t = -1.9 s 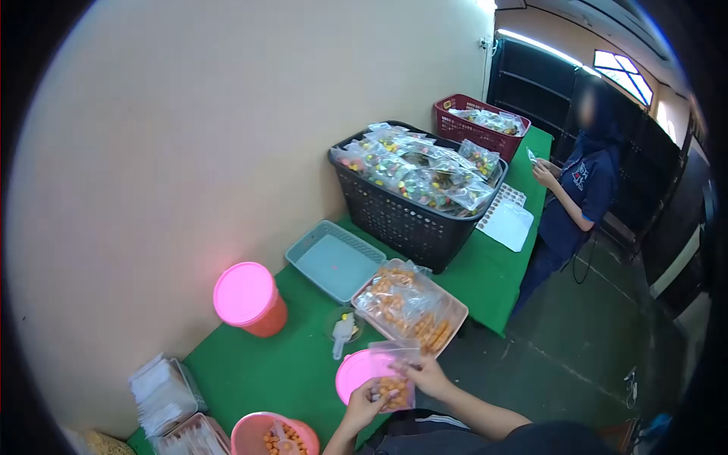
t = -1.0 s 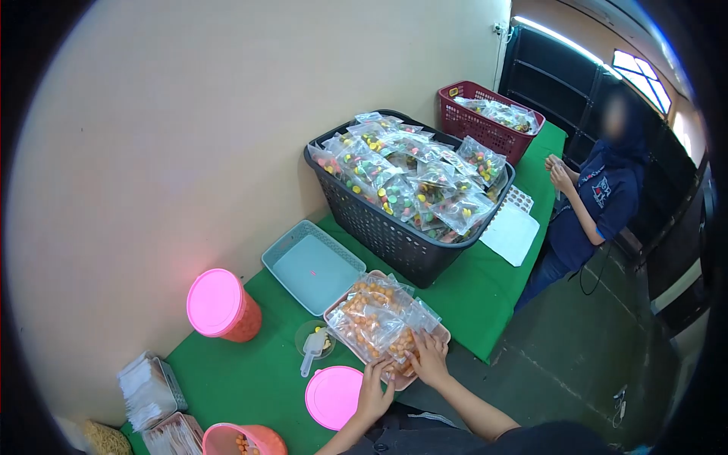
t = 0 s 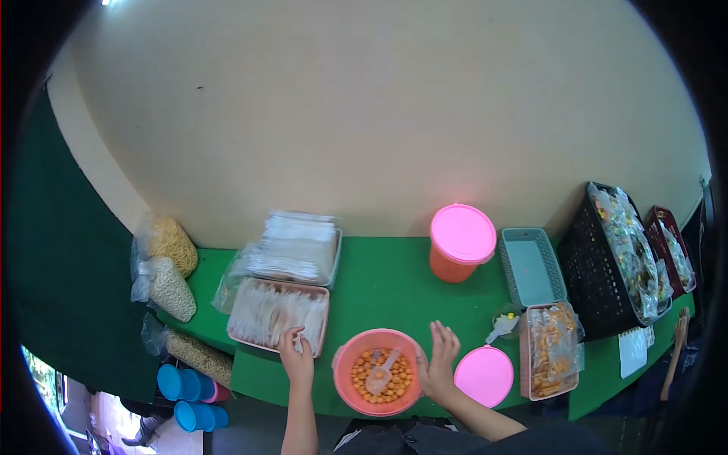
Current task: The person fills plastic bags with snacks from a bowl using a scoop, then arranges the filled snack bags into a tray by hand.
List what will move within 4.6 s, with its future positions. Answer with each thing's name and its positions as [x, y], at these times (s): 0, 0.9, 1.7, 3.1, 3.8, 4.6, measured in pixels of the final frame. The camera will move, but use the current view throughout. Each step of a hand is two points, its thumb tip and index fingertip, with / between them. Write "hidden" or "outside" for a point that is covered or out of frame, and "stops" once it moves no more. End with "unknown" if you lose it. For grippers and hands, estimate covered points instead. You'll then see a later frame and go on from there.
clear zip bag for snacks: hidden [268, 313] [270, 311] [330, 370] [328, 369] [286, 352]
translucent plastic scoop: [381, 374] [381, 374] [381, 374] [381, 374] [381, 374] [387, 359]
left hand: [302, 340]/[300, 331] [275, 338]/[254, 314] [266, 328]/[254, 315] [349, 383]/[345, 361] [329, 377]/[312, 352] [298, 352]/[281, 331]
right hand: [421, 352]/[438, 326] [289, 334]/[283, 326] [291, 314]/[287, 312] [355, 378]/[358, 381] [333, 394]/[343, 345] [396, 362]/[395, 358]

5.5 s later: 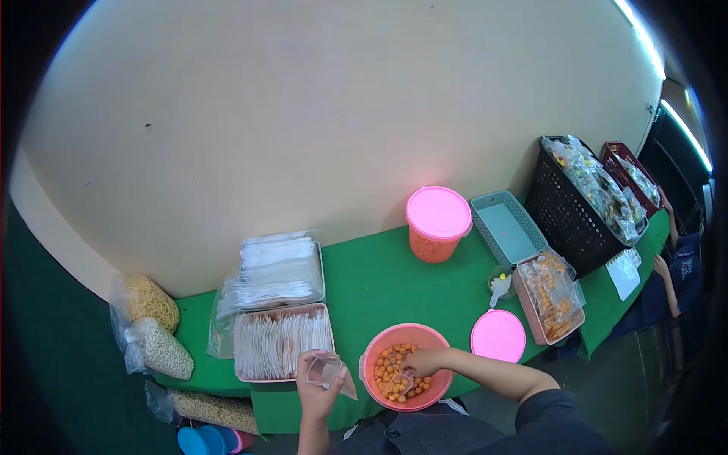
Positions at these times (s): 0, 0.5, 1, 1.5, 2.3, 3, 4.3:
clear zip bag for snacks: [330, 375] [360, 368] [397, 366] [350, 364] [333, 367] [344, 366] [382, 370]
translucent plastic scoop: [404, 381] [420, 357] [436, 356] [431, 336] [403, 365] [429, 348] [442, 341]
left hand: [345, 371]/[323, 353] [374, 375]/[355, 349] [418, 380]/[409, 347] [367, 359]/[344, 339] [346, 362]/[323, 345] [359, 364]/[340, 345] [398, 381]/[384, 357]
right hand: [411, 375]/[408, 375] [442, 351]/[439, 344] [458, 352]/[452, 334] [453, 310]/[448, 311] [412, 341]/[406, 344] [452, 318]/[442, 323] [461, 327]/[454, 321]

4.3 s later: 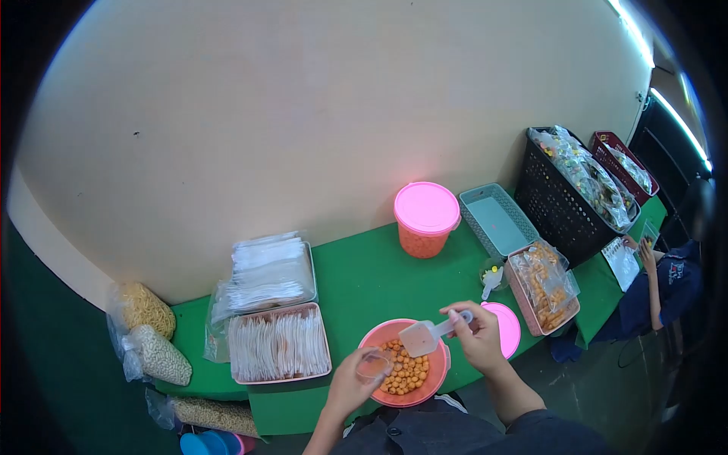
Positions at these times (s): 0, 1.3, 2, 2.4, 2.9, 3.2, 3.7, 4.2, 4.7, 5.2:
clear zip bag for snacks: [373, 366] [338, 378] [347, 371] [389, 361] [361, 350] [361, 364] [391, 374] [401, 382] [409, 375] [479, 351]
translucent plastic scoop: [429, 334] [391, 372] [407, 340] [422, 339] [406, 341] [399, 378] hidden hidden hidden hidden
left hand: [390, 376]/[375, 353] [321, 371]/[309, 339] [363, 379]/[345, 346] [405, 372]/[379, 336] [334, 341]/[340, 326] [339, 345]/[341, 340] [375, 354]/[373, 359] [373, 359]/[378, 354] [391, 365]/[390, 365] [462, 338]/[461, 338]
right hand: [449, 320]/[441, 314] [396, 349]/[394, 357] [436, 304]/[422, 309] [456, 315]/[443, 306] [420, 327]/[415, 322] [403, 365]/[397, 355] [388, 357]/[383, 353] [405, 354]/[395, 354] [417, 360]/[406, 360] [493, 336]/[480, 332]

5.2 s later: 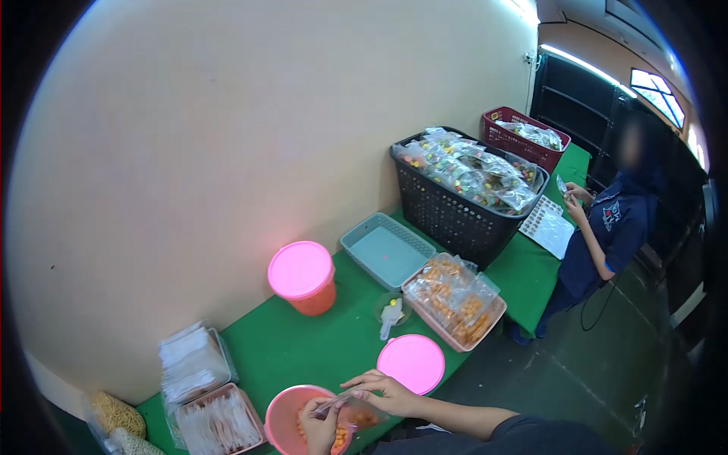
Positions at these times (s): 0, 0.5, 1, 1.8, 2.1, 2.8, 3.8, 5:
clear zip bag for snacks: [353, 409] [444, 347] [407, 330] [468, 312] [477, 318] [408, 306] [408, 294] [418, 304]
left hand: [332, 401]/[335, 399] [460, 349]/[456, 340] [433, 325]/[429, 325] [475, 317]/[465, 309] [482, 330]/[476, 315] [417, 301]/[414, 303] [410, 290]/[412, 287] [420, 299]/[419, 299]
right hand: [357, 395]/[347, 392] [473, 310]/[458, 318] [475, 313]/[473, 289] [489, 295]/[486, 289] [497, 288]/[494, 285] [442, 282]/[448, 246] [438, 276]/[429, 261] [453, 271]/[449, 255]

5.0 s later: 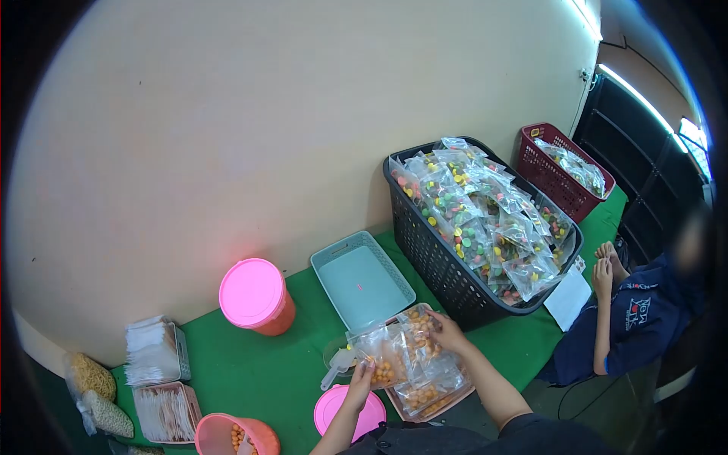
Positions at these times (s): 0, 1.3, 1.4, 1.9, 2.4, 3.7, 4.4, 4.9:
empty clear zip bag: hidden hidden hidden hidden hidden [153, 415] [154, 429] [172, 447]
left hand: [371, 364]/[373, 359] [392, 385]/[391, 374] [399, 389]/[397, 379] [378, 396]/[377, 386] [287, 422]/[284, 411] [160, 433]/[153, 424] [146, 434]/[145, 420] [177, 453]/[159, 437]
right hand: [425, 336]/[427, 313] [446, 389]/[462, 368] [442, 391]/[449, 375] [437, 399]/[456, 375] [389, 411]/[404, 386] [165, 422]/[160, 417] [161, 434]/[151, 434] outside

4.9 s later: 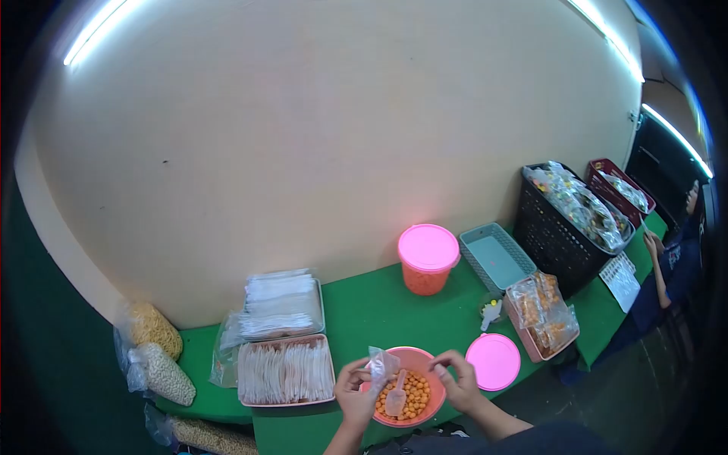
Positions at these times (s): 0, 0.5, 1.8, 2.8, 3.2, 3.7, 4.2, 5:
empty clear zip bag: [382, 370] [427, 412] [346, 433] [297, 416] [288, 412] [288, 415] [320, 412] [379, 388]
left hand: [384, 378]/[367, 359] [465, 421]/[466, 401] [364, 449]/[335, 420] [270, 411]/[272, 394] [262, 409]/[260, 389] [267, 412]/[265, 393] [320, 409]/[308, 390] [388, 389]/[363, 380]
right hand: [435, 371]/[437, 357] [464, 427]/[464, 425] [371, 412]/[364, 420] [438, 382]/[438, 375] [471, 404]/[464, 406] [489, 407]/[484, 412] [495, 395]/[505, 391] [410, 389]/[404, 370]

